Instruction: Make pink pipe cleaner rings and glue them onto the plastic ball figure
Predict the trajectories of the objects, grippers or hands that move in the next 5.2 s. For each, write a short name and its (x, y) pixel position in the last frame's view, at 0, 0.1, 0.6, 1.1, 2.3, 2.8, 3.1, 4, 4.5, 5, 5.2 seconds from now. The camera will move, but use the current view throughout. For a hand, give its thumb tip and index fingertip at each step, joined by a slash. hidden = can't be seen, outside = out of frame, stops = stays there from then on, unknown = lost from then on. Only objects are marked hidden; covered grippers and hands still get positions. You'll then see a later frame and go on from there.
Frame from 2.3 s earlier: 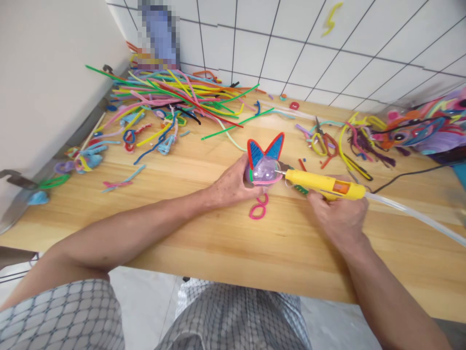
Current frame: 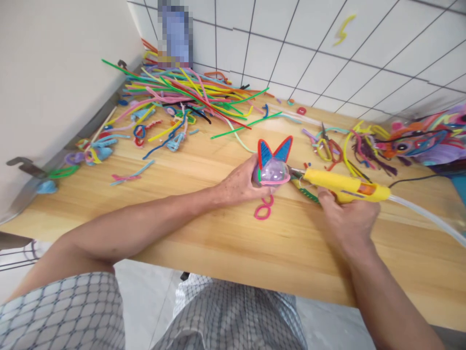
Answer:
yellow hot glue gun: (352, 188) (357, 183) (446, 200) (427, 202) stops
plastic ball figure with red and blue ears: (273, 168) (272, 169) (269, 167) (272, 165) (266, 160) (267, 161) (270, 163) stops
pink pipe cleaner ring: (267, 199) (267, 199) (267, 199) (267, 199) (277, 199) (286, 172) (275, 171) (276, 171) (274, 172) stops
left hand: (280, 193)/(276, 166) (279, 193)/(275, 166) (273, 187)/(270, 164) (277, 186)/(270, 160) (281, 177)/(272, 155) (270, 181)/(272, 152) (269, 183)/(272, 151) (272, 186)/(275, 151) stops
right hand: (321, 188)/(325, 188) (329, 184)/(332, 185) (415, 199)/(429, 207) unknown

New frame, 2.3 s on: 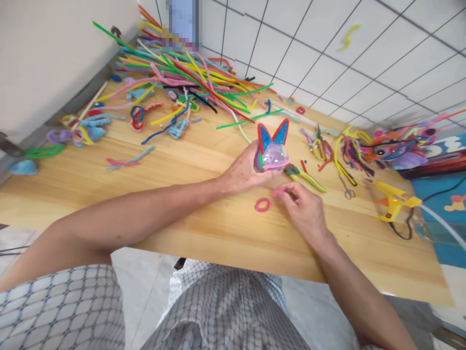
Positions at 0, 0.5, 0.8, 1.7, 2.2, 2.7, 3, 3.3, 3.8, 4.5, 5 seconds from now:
pink pipe cleaner ring: (278, 193) (292, 167) (282, 165) (282, 166) (280, 166) (277, 168) (278, 168) (279, 168) stops
left hand: (286, 171)/(277, 150) (274, 174)/(277, 147) (271, 177)/(277, 146) (276, 179)/(280, 146) (277, 180)/(281, 146) (277, 180)/(282, 148) (277, 180)/(282, 148) (277, 176)/(283, 148) (273, 171)/(282, 147) (273, 169)/(277, 148) (277, 170)/(280, 151)
right hand: (278, 189)/(277, 192) (299, 167)/(300, 165) (291, 162)/(287, 159) (291, 161)/(289, 160) (289, 163)/(286, 161) (287, 164)/(284, 163) (288, 164)/(285, 162) (288, 164)/(285, 163) (289, 162)/(286, 161) (290, 175)/(286, 164) (293, 173)/(286, 165)

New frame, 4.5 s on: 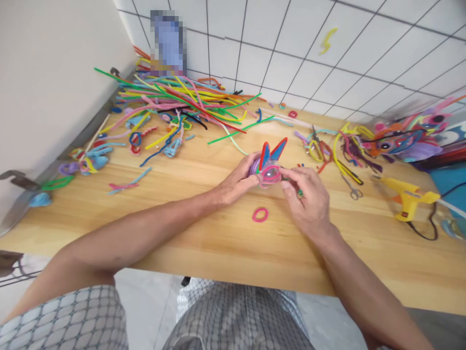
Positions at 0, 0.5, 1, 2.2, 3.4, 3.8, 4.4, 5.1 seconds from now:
plastic ball figure with red and blue ears: (267, 168) (269, 170) (270, 171) (270, 174) (270, 175) (270, 177) stops
pink pipe cleaner ring: (271, 174) (272, 176) (272, 177) (273, 180) (271, 178) (271, 178) (273, 182) (273, 185)
left hand: (265, 178)/(269, 156) (268, 179)/(272, 159) (268, 181)/(275, 159) (267, 185)/(273, 161) (259, 180)/(269, 160) (263, 179)/(272, 162) (265, 183)/(269, 165) (268, 189)/(272, 167)
right hand: (282, 182)/(276, 172) (286, 180)/(277, 173) (282, 182)/(276, 175) (282, 184)/(278, 178) (285, 184)/(276, 177) (283, 187)/(276, 177) (282, 188)/(278, 178) (281, 189)/(280, 184)

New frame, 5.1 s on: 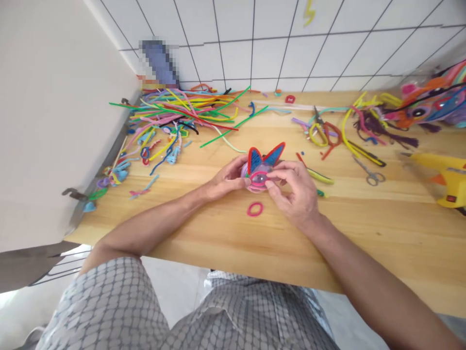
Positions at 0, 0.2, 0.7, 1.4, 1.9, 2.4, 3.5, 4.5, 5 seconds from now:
right hand: (268, 182)/(266, 177) (268, 182)/(266, 177) (268, 181)/(265, 170) (269, 183)/(261, 174) (269, 182)/(261, 174) (269, 183)/(262, 174) (270, 180)/(264, 175) (270, 179)/(265, 175) (270, 178)/(276, 165)

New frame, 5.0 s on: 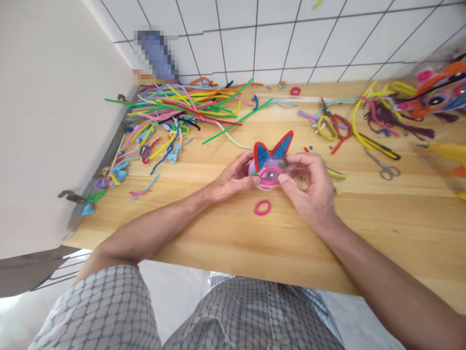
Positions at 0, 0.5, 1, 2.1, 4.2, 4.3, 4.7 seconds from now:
plastic ball figure with red and blue ears: (268, 168) (266, 167) (264, 170) (262, 170) (259, 164) stops
left hand: (262, 183)/(267, 158) (263, 186)/(267, 156) (271, 187)/(266, 154) (271, 186)/(270, 158) (270, 179)/(264, 153) stops
right hand: (279, 174)/(284, 161) (276, 174)/(286, 159) (272, 176)/(276, 160) (294, 162)/(291, 170) unknown

